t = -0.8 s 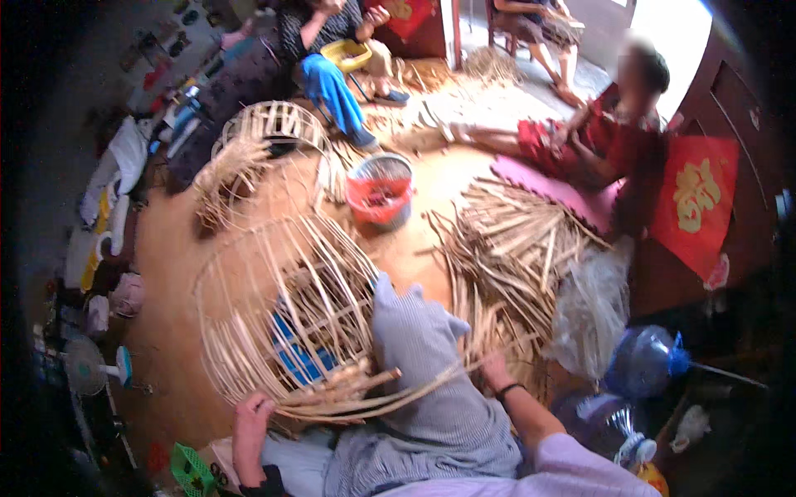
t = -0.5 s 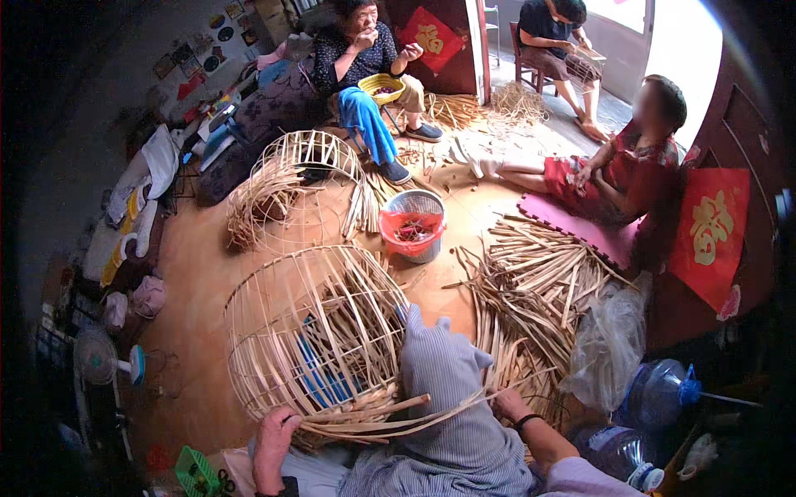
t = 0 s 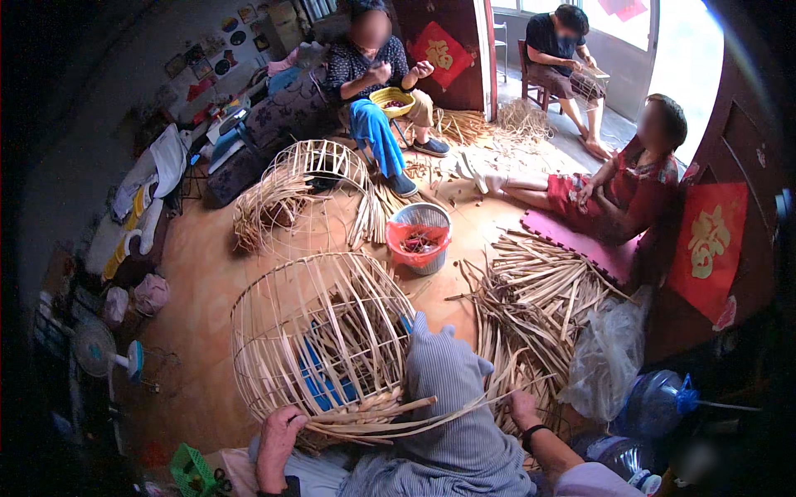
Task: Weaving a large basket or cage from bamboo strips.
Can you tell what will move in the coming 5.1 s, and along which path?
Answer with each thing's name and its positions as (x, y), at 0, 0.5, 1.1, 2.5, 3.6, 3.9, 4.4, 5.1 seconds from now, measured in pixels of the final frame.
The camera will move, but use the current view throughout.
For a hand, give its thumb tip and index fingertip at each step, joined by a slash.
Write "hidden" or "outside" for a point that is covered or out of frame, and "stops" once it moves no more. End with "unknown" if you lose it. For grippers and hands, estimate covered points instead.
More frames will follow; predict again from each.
large bamboo basket frame: (323, 344) (320, 347) (316, 351) (305, 363) (297, 361) (301, 360) (307, 356) (314, 351)
flat bamboo weaving strip: hidden (523, 372) (574, 305) (416, 448) (361, 441) (367, 441) (384, 392) (389, 387)
left hand: (305, 422)/(300, 421) (308, 418)/(304, 416) (315, 415)/(311, 415) (364, 463)/(369, 465) (315, 436)/(318, 412) (324, 435)/(320, 407) (335, 428)/(324, 412) (325, 413)/(317, 403)
right hand: (508, 399)/(509, 394) (533, 382)/(534, 377) (572, 310)/(564, 308) (384, 468)/(367, 454) (400, 455)/(393, 443) (395, 464)/(399, 457) (470, 365)/(472, 334) (374, 447)/(364, 429)

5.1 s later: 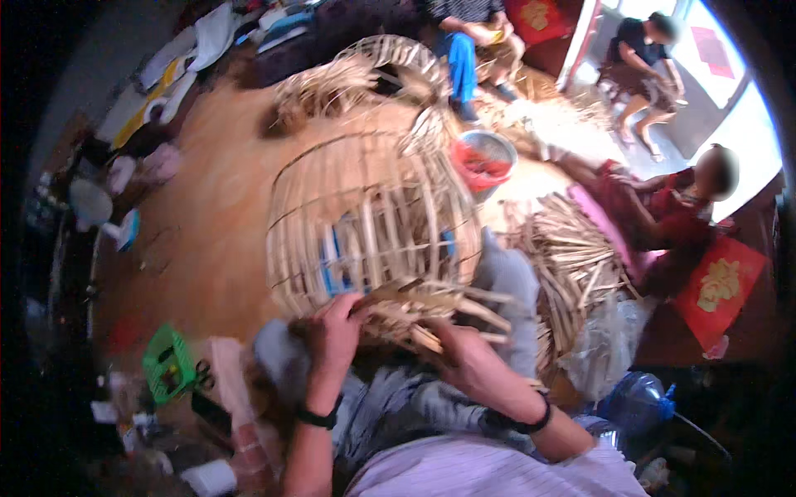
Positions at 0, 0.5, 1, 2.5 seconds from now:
large bamboo basket frame: (373, 236) (388, 234) (366, 239) (358, 243)
flat bamboo weaving strip: (442, 293) (438, 271) (449, 302) (458, 334)
right hand: (423, 358)/(414, 334) (369, 287)/(373, 290) (431, 328)/(429, 312) (382, 331)/(379, 317)

